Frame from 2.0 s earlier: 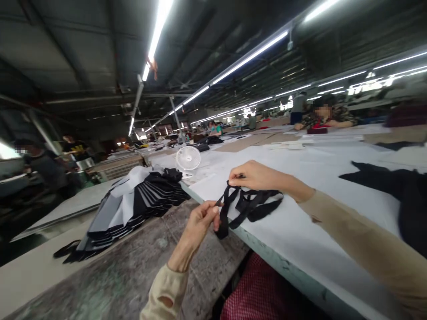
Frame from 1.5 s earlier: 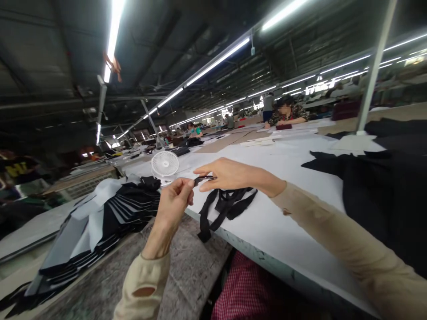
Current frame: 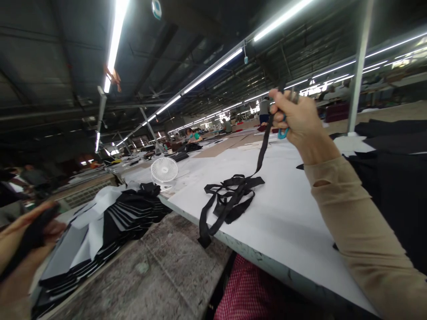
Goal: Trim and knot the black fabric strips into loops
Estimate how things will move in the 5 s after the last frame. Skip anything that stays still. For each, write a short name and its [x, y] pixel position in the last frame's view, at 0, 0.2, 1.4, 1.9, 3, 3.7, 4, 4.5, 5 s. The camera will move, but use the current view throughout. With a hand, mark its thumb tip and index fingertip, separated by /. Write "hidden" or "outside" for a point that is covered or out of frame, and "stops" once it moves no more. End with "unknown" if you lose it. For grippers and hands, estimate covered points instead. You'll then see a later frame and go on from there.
black fabric strip: [264, 145] [130, 251] [177, 271] [182, 291] [189, 290] [180, 305] [180, 314] [182, 289] [182, 305]
small blue-handled scissors: [284, 130] [206, 150] hidden [186, 216] hidden [209, 251] [211, 247] [206, 252] [201, 256]
right hand: [273, 93]/[271, 98] [205, 151]/[209, 163] [184, 223]/[188, 223] [172, 223]/[176, 235] [162, 239]/[167, 245] [172, 249]/[175, 247] [168, 250]/[173, 248] [174, 258]/[165, 266] [172, 247]/[171, 250]

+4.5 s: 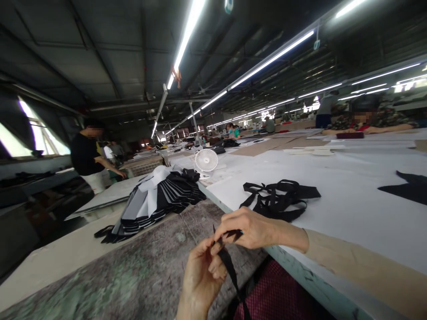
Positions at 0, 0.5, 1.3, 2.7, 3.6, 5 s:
black fabric strip: [230, 268] [231, 282] [228, 266] [224, 274] stops
left hand: [215, 238]/[212, 244] [219, 237]/[218, 232] [210, 236]/[213, 240] [220, 240]/[222, 258] [215, 238]/[216, 246] [213, 236]/[213, 240]
right hand: [225, 239]/[217, 242] [222, 229]/[221, 232] [218, 222]/[218, 228] [215, 226]/[221, 232] [221, 241]/[218, 241] [221, 233]/[219, 240]

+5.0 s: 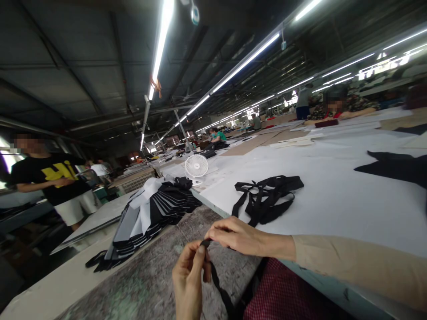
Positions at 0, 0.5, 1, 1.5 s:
right hand: [211, 239]/[210, 247] [216, 246]/[209, 245] [212, 236]/[210, 245] [219, 247]/[213, 247]

